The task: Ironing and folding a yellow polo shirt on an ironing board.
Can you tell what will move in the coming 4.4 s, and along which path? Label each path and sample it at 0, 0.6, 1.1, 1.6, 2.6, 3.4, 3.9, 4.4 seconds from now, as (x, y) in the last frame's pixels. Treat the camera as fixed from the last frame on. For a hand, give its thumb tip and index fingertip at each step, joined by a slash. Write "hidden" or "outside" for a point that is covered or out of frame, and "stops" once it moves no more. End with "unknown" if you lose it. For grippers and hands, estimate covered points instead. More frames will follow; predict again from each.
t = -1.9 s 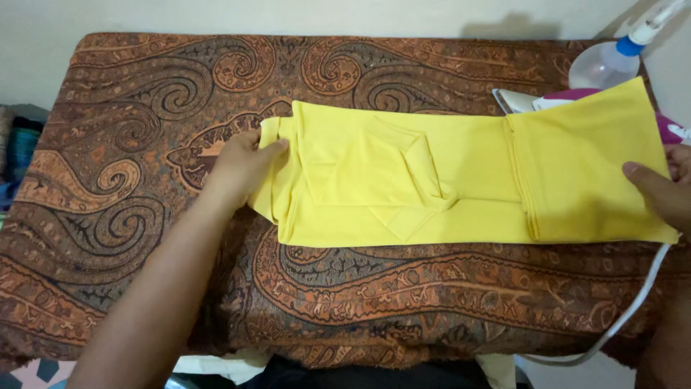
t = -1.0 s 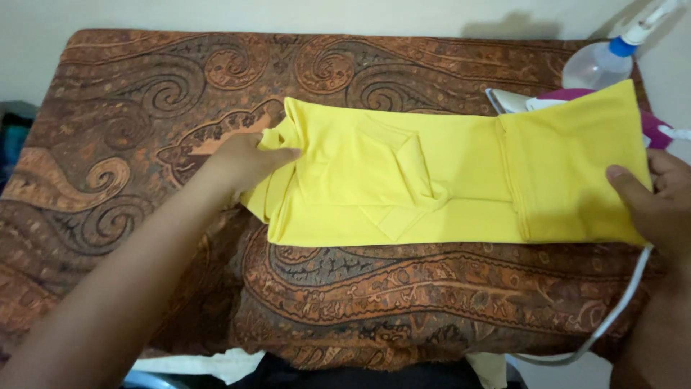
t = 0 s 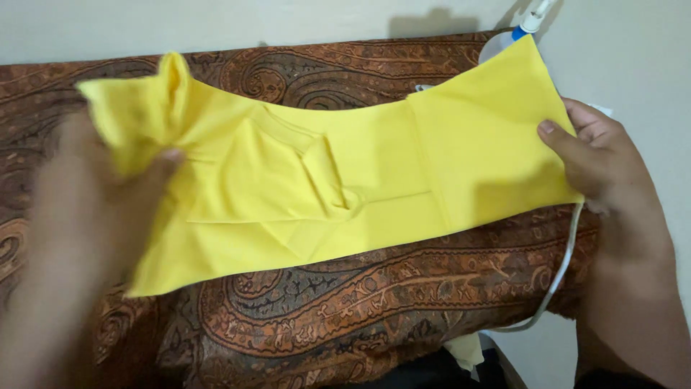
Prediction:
yellow polo shirt: (345, 173) (253, 208) (250, 207) (247, 209) (246, 220) (241, 220) (277, 209) (299, 195)
left hand: (169, 162)/(121, 142) (51, 212)/outside (339, 196)/(322, 185) (326, 172)/(311, 173) (215, 179)/(190, 189) (277, 214)/(254, 171) (408, 200)/(409, 195) (465, 183)/(432, 142)
right hand: (548, 129)/(543, 105) (448, 161)/(448, 142) (404, 122)/(396, 113) (385, 144)/(389, 144) (344, 198)/(360, 183) (350, 193)/(364, 176) (467, 132)/(476, 102) (534, 115)/(537, 100)

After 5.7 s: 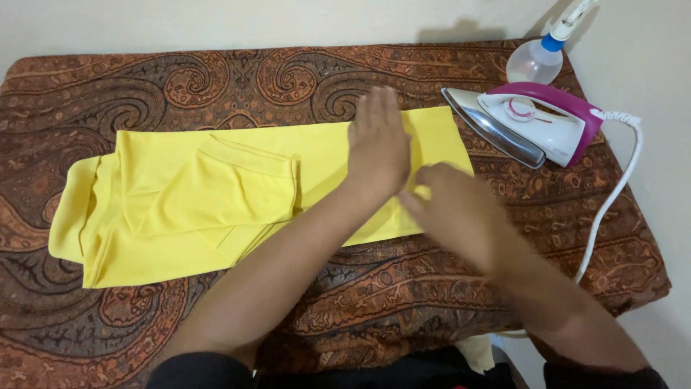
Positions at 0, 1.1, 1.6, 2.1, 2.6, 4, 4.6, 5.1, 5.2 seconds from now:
yellow polo shirt: (275, 192) (227, 201) (195, 196) (182, 196) (167, 202) (314, 191) stops
white and magenta iron: (527, 123) (527, 123) (527, 123) (527, 123) (527, 123) (527, 123) (527, 123) (514, 125) (508, 123)
left hand: (404, 138)/(385, 91) (356, 80)/(364, 117) (107, 141)/(107, 164) (87, 164)/(77, 175) (59, 180)/(46, 194) (283, 155)/(258, 119) (322, 198)/(290, 138) (417, 283)/(421, 216) (419, 288)/(420, 223)
right hand: (403, 188)/(420, 187) (342, 144)/(357, 126) (286, 133)/(284, 126) (270, 163)/(294, 154) (239, 167)/(271, 157) (360, 162)/(368, 106) (413, 133)/(424, 105) (501, 95)/(542, 100) (494, 92)/(532, 86)

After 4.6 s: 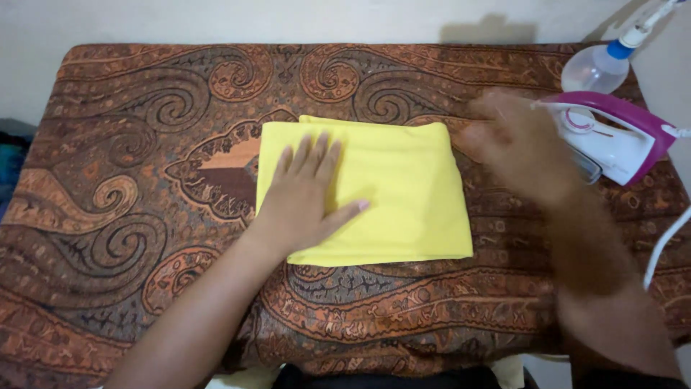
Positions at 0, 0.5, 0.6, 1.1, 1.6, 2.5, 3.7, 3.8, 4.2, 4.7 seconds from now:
white and magenta iron: (599, 135) (570, 131) (565, 129) (424, 162) (422, 117) (332, 130) (301, 212) (307, 222) (321, 220) (383, 279)
left hand: (364, 201)/(333, 139) (465, 298)/(470, 226) (465, 302)/(467, 233) (460, 305)/(466, 237) (465, 318)/(467, 240) (327, 320)/(328, 249) (292, 139)/(298, 125) stops
right hand: (463, 137)/(476, 108) (558, 98)/(605, 105) (551, 95)/(595, 89) (382, 165)/(423, 133) (379, 96)/(435, 91) (301, 99)/(358, 115) (285, 202)/(342, 186) (289, 228)/(340, 203) (303, 219)/(356, 200) (365, 303)/(407, 280)

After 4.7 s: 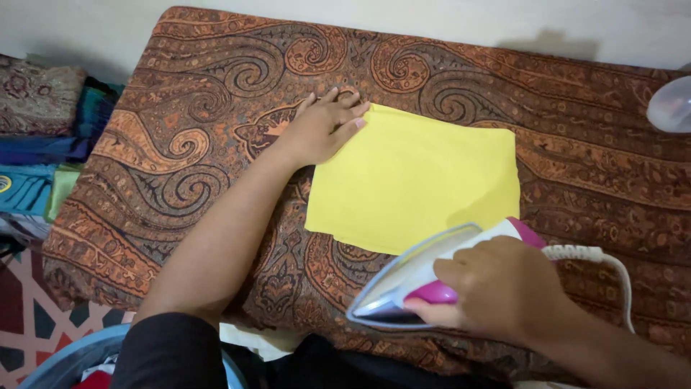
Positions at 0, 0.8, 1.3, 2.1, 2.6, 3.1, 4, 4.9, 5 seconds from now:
white and magenta iron: (443, 279) (548, 242) (637, 176) (600, 155) (620, 152) (638, 155) (645, 160) stops
left hand: (361, 122)/(366, 108) (409, 182)/(411, 134) (426, 228)/(431, 153) (426, 232)/(421, 140) (424, 228)/(422, 141) (427, 205)/(424, 140) (341, 138)/(332, 154) (339, 136)/(325, 134) (339, 137)/(324, 133)
right hand: (412, 300)/(458, 286) (524, 251)/(567, 249) (632, 148)/(678, 153) (566, 119)/(609, 143) (586, 112)/(639, 139) (613, 113)/(690, 103) (500, 161)/(498, 166) (495, 164)/(494, 158) (495, 162)/(494, 158)

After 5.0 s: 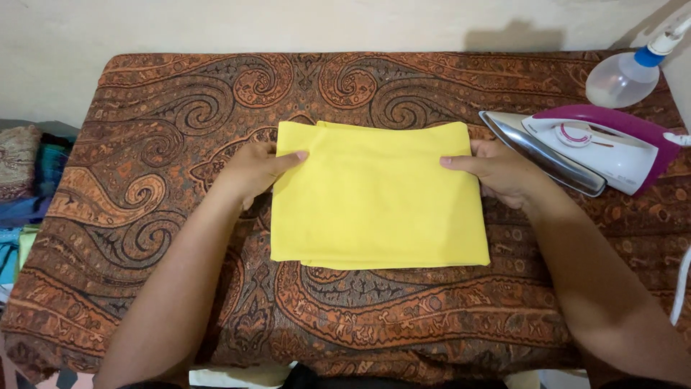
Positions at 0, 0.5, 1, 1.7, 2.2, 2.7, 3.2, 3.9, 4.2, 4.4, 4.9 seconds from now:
yellow polo shirt: (378, 196) (376, 194) (393, 124) (387, 195) stops
left hand: (293, 157)/(280, 155) (304, 153)/(293, 143) (290, 107)/(296, 95) (291, 182)/(303, 180) (313, 205)/(307, 203) (297, 227)/(297, 220) (290, 232)/(288, 224) (298, 225)/(299, 218) (303, 227)/(307, 219) stops
right hand: (446, 162)/(447, 158) (444, 164)/(443, 164) (499, 116)/(500, 93) (488, 189)/(474, 182) (392, 197)/(389, 178) (395, 194)/(396, 188) (387, 195)/(373, 162) (383, 199)/(372, 187) (402, 188)/(378, 188) (379, 184)/(368, 162) (375, 190)/(372, 163)

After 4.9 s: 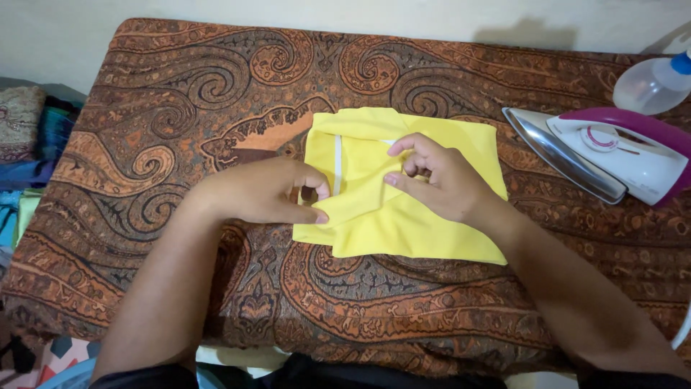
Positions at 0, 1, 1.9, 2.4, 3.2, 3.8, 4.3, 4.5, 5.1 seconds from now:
white and magenta iron: (602, 152) (602, 152) (602, 152) (602, 152) (592, 145) (462, 156) (424, 138) (429, 141) (432, 121)
left hand: (320, 216)/(322, 210) (370, 194)/(378, 184) (317, 143)/(320, 130) (371, 173)/(378, 150) (384, 201)/(390, 157) (383, 205)/(391, 165) (383, 204)/(390, 164) (383, 204)/(390, 164) (383, 202)/(389, 157)
right hand: (393, 184)/(392, 155) (420, 167)/(428, 155) (405, 188)/(398, 194) (397, 206)/(389, 201) (570, 112)/(615, 124) (415, 136)/(447, 136) (372, 119)/(403, 115) (377, 122)/(410, 117) (395, 97)/(429, 90)

